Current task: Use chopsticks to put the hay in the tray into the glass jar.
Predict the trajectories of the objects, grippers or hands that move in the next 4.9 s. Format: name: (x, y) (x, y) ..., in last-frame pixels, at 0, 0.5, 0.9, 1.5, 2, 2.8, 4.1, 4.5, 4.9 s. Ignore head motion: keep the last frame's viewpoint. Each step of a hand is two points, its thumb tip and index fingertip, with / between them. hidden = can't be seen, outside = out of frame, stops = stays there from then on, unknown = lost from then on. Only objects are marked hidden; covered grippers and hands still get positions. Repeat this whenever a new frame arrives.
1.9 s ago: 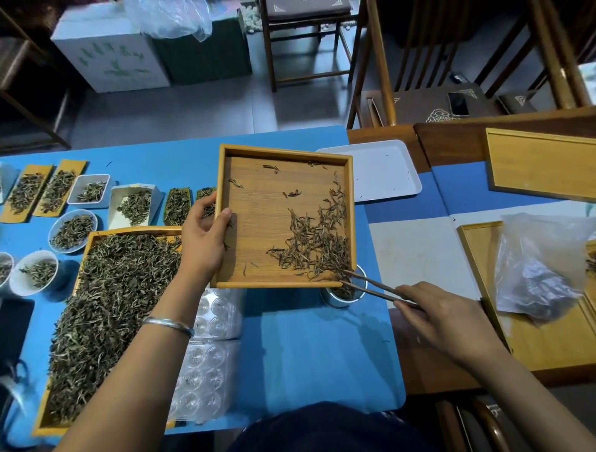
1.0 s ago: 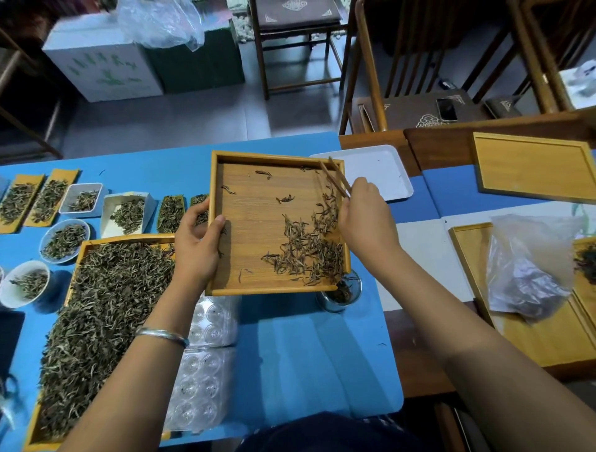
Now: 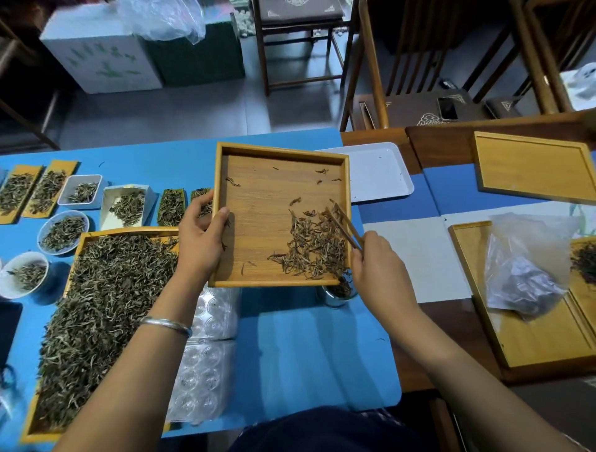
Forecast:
wooden tongs (chopsticks): (348, 230) (346, 263) (354, 292) (323, 285) (362, 295) (277, 175) (298, 270) (311, 263) (264, 266)
small bunch of dried tea leaves (hay): (313, 246) (311, 254) (310, 254) (312, 253) (320, 256) (313, 264) (317, 252) (319, 255) (326, 242)
left hand: (225, 208)/(218, 194) (223, 206)/(216, 193) (223, 204)/(215, 190) (222, 205)/(216, 191) (223, 204)/(216, 190) (219, 198)/(220, 188) stops
right hand: (356, 246)/(363, 249) (356, 287)/(360, 288) (362, 313)/(363, 311) (343, 301)/(337, 287) (379, 310)/(376, 307) (285, 184)/(287, 177) (328, 284)/(318, 267) (341, 271)/(333, 255) (296, 267)/(286, 255)

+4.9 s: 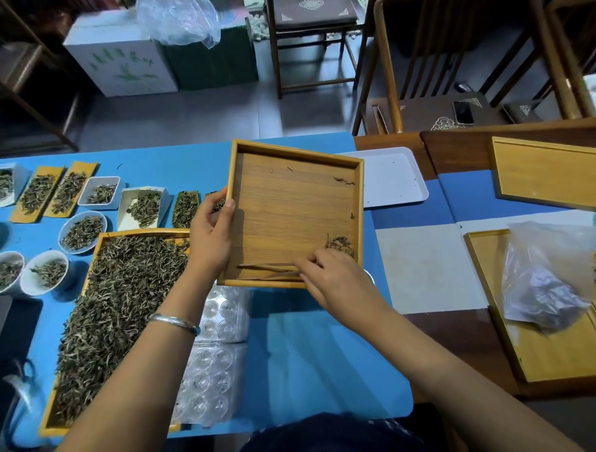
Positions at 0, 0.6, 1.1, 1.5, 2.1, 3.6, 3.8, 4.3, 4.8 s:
wooden tongs (chopsticks): (277, 271) (342, 279) (379, 292) (375, 275) (363, 291) (376, 283) (383, 285) (367, 279) (359, 201)
small bunch of dried tea leaves (hay): (339, 248) (339, 262) (349, 267) (351, 269) (352, 283) (353, 294) stops
right hand: (309, 273)/(299, 260) (372, 291)/(362, 273) (403, 314)/(395, 296) (392, 301)/(391, 283) (375, 316)/(377, 301) (404, 292)/(392, 278) (411, 300)/(402, 285) (372, 292)/(377, 292) (368, 203)/(371, 217)

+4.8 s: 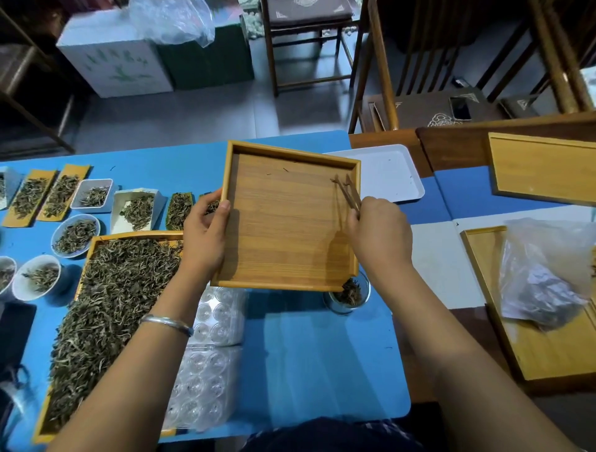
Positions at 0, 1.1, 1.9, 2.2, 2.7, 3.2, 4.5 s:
wooden tongs (chopsticks): (352, 200) (318, 225) (321, 212) (298, 188) (309, 187) (335, 223) (355, 279)
right hand: (361, 203)/(364, 217) (331, 245)/(339, 246) (330, 228)/(336, 223) (308, 199)/(312, 196) (319, 203)/(324, 198) (342, 238)/(348, 240) (356, 303)/(364, 300)

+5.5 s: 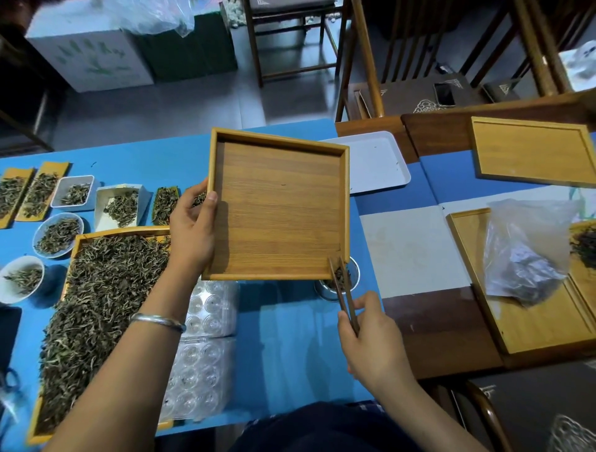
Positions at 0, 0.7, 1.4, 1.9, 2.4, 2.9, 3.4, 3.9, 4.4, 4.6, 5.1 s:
square wooden tray with notched corner: (277, 206) (280, 207) (284, 216) (334, 217) (438, 224) (464, 251) (428, 291) (423, 299) (424, 301) stops
wooden tongs (chopsticks): (345, 294) (354, 304) (371, 218) (418, 229) (535, 224) (541, 239) (492, 269) (481, 281) (485, 283) (485, 283) (459, 276)
left hand: (212, 195)/(212, 185) (219, 195)/(212, 182) (218, 203)/(214, 192) (270, 193)/(268, 184) (370, 196)/(364, 189) (398, 241)/(390, 232) (371, 291)/(357, 280) (366, 296)/(357, 288) (371, 299)/(359, 292) (371, 300)/(357, 289) (348, 305)/(308, 284)
right hand: (340, 310)/(351, 311) (351, 323)/(360, 326) (358, 225)/(366, 248) (408, 241)/(396, 256) (527, 235)/(507, 252) (538, 253)/(522, 266) (487, 282)/(482, 296) (480, 295)/(491, 314) (486, 300)/(486, 306) (486, 300)/(486, 308) (469, 293)/(466, 288)

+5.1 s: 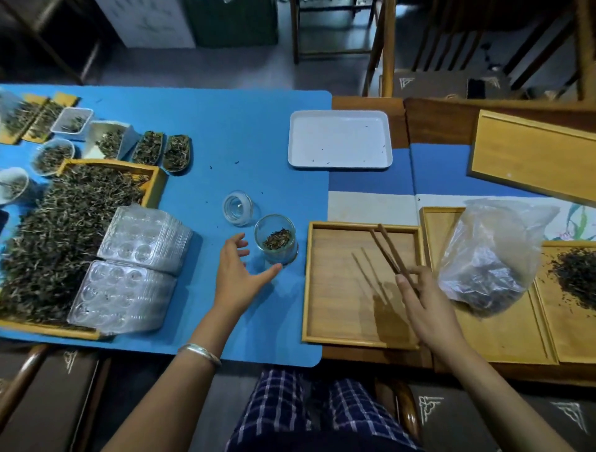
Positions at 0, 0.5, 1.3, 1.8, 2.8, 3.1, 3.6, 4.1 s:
wooden tongs (chopsticks): (394, 259) (326, 230) (251, 220) (250, 219) (257, 232) (261, 225) stops
small glass jar: (277, 240) (271, 233) (246, 220) (250, 224) (253, 224) (258, 223) (257, 218) (252, 218)
small bunch of dried tea leaves (hay): (277, 240) (271, 235) (240, 219) (246, 225) (247, 223) (252, 221) (252, 215) (247, 218)
left hand: (280, 267)/(248, 240) (284, 255)/(273, 217) (252, 238)/(245, 199) (260, 243)/(251, 203) (257, 245)/(249, 200) (263, 243)/(255, 198) (264, 239)/(253, 191) (258, 240)/(249, 194)
right hand: (398, 277)/(398, 274) (331, 246)/(332, 247) (260, 229)/(267, 233) (257, 220)/(261, 225) (265, 234)/(268, 240) (259, 227)/(270, 233) (260, 225)/(270, 232) (267, 227)/(272, 235)

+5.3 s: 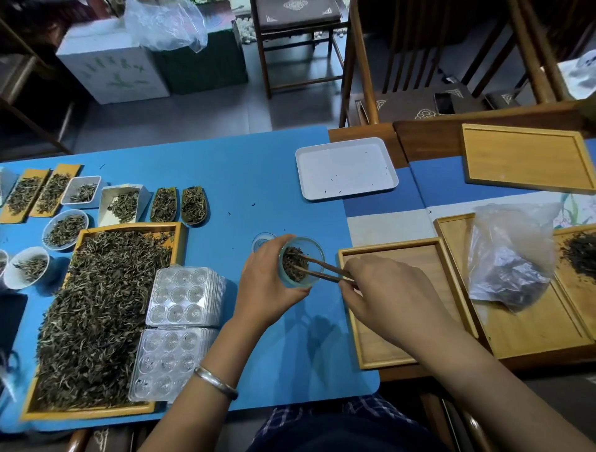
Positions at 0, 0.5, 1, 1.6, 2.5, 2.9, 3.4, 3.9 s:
wooden tongs (chopsticks): (327, 270) (332, 271) (333, 269) (336, 272) (349, 272) (399, 238) (398, 243) (399, 248)
small glass jar: (301, 262) (314, 264) (316, 263) (315, 263) (305, 274) (302, 268) (307, 271) (300, 263)
small bunch of dried tea leaves (hay): (294, 263) (307, 264) (307, 263) (307, 263) (305, 278) (303, 272) (308, 274) (301, 266)
left hand: (313, 283)/(297, 239) (321, 284)/(306, 240) (320, 283)/(308, 239) (320, 284)/(306, 239) (326, 296)/(303, 260) (323, 288)/(299, 253) (326, 292)/(304, 257) (323, 281)/(297, 249)
right hand: (338, 273)/(344, 276) (344, 271)/(346, 273) (341, 272)/(347, 276) (344, 272)/(351, 275) (363, 283)/(361, 279) (405, 253)/(407, 251) (397, 260)/(401, 261) (345, 267)/(351, 249)

